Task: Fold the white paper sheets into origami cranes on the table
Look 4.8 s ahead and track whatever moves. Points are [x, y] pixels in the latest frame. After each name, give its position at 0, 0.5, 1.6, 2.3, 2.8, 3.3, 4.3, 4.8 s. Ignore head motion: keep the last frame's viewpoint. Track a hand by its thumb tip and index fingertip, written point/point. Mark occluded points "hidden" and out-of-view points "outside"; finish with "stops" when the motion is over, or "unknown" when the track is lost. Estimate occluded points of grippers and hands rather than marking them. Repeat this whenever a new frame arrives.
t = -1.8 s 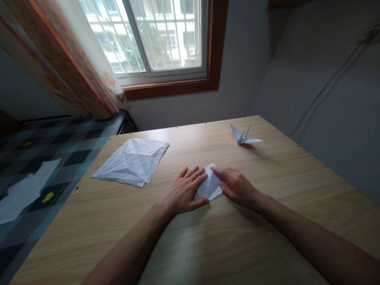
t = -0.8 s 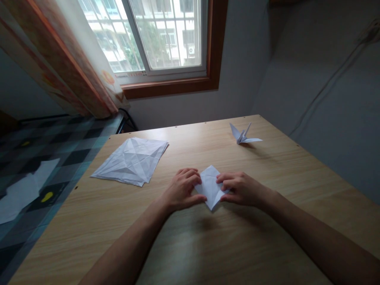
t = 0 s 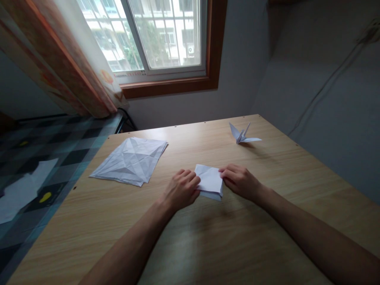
partly folded white origami paper: [209, 181] [206, 177] [207, 174] [206, 175] [202, 176] [204, 174] [211, 174] [211, 174]
left hand: [200, 187]/[196, 188] [199, 184]/[196, 187] [197, 191]/[200, 184] [200, 180]/[203, 169] [190, 171]/[196, 154] [191, 171]/[193, 155] [203, 190]/[208, 188] [205, 194]/[209, 187]
right hand: [224, 177]/[222, 181] [210, 192]/[208, 190] [216, 190]/[211, 187] [219, 188]/[211, 186] [218, 194]/[209, 195] [214, 199]/[206, 192] [218, 185]/[217, 190] [213, 182]/[210, 180]

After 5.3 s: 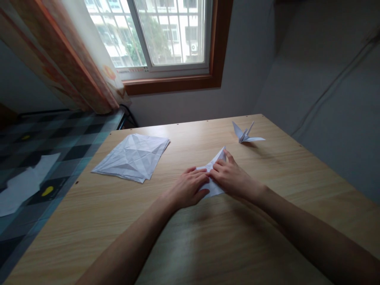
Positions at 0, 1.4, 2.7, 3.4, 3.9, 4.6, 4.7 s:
partly folded white origami paper: [212, 173] [214, 173] [212, 173] [211, 179] [214, 181] [213, 179] [214, 182]
left hand: [207, 192]/[209, 186] [210, 192]/[213, 179] [209, 191]/[209, 182] [213, 199]/[211, 184] [215, 205]/[213, 179] [203, 177]/[195, 153] [207, 187]/[207, 166]
right hand: [216, 176]/[215, 178] [222, 166]/[221, 160] [219, 169]/[218, 155] [219, 176]/[218, 161] [218, 168]/[224, 175] [221, 176]/[217, 176] [221, 178]/[214, 176]

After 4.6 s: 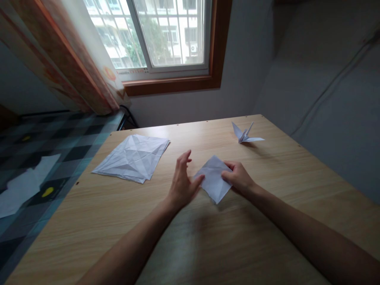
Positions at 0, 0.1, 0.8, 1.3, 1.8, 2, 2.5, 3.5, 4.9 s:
partly folded white origami paper: [214, 179] [215, 182] [207, 170] [206, 167] [207, 168] [207, 169] [208, 174] stops
left hand: [203, 177]/[195, 154] [207, 187]/[208, 167] [206, 192]/[205, 179] [201, 177]/[198, 180] [203, 180]/[205, 179] [202, 183]/[205, 181] [203, 182]/[203, 173] [204, 186]/[208, 173] [203, 187]/[203, 162]
right hand: [221, 176]/[218, 176] [222, 178]/[215, 176] [215, 182]/[217, 182] [216, 177]/[216, 179] [216, 180]/[212, 182] [220, 181]/[219, 185] [211, 196]/[205, 200] [214, 173]/[215, 173] [214, 189]/[221, 188]

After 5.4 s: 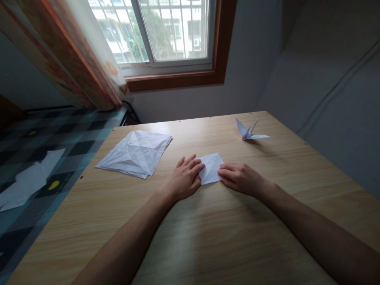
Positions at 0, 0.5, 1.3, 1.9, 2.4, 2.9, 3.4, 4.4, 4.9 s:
partly folded white origami paper: [211, 169] [210, 170] [213, 175] [212, 170] [214, 170] [216, 172] [214, 170] [212, 164] [214, 160]
left hand: [197, 178]/[206, 168] [205, 179]/[203, 182] [198, 174]/[200, 176] [204, 179]/[215, 178] [206, 181]/[216, 184] [207, 182]/[208, 177] [208, 179]/[213, 168] [207, 175]/[206, 175] [210, 180]/[210, 176]
right hand: [221, 179]/[220, 180] [223, 174]/[220, 176] [221, 177]/[220, 182] [211, 183]/[203, 179] [214, 180]/[210, 171] [215, 184]/[211, 176] [216, 182]/[217, 182] [211, 184]/[208, 176] [217, 181]/[214, 182]

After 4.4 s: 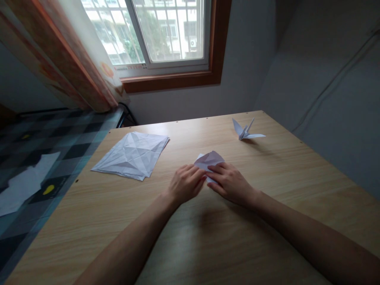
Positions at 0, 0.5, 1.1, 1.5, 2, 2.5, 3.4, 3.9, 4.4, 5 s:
partly folded white origami paper: [209, 165] [211, 160] [213, 162] [214, 162] [216, 163] [217, 168] [218, 166] [211, 163] [207, 175] [209, 176]
left hand: [204, 175]/[203, 175] [207, 180]/[207, 177] [207, 182]/[210, 176] [207, 181]/[212, 178] [203, 182]/[210, 179] [199, 182]/[206, 181] [204, 181]/[208, 181] [208, 182]/[211, 179] [192, 171]/[198, 166] [212, 198]/[209, 167]
right hand: [208, 184]/[205, 176] [214, 181]/[211, 182] [218, 167]/[211, 160] [220, 166]/[217, 164] [230, 156]/[226, 145] [233, 159]/[233, 160] [227, 158]/[227, 149] [218, 167]/[216, 156] [219, 175]/[209, 173] [209, 189]/[209, 165]

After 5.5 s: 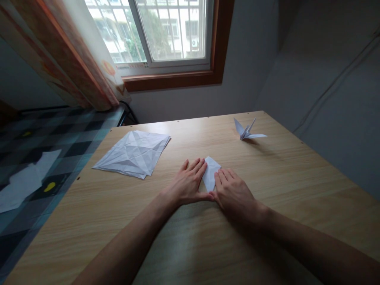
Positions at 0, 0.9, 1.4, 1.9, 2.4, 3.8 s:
left hand: [216, 200]/[208, 165] [203, 175]/[202, 162] [201, 173]/[197, 158] [208, 188]/[209, 171] [204, 177]/[206, 181] [200, 173]/[199, 167]
right hand: [211, 192]/[212, 174] [223, 180]/[212, 164] [216, 181]/[212, 178] [212, 203]/[206, 178] [224, 170]/[214, 163] [215, 170]/[216, 167]

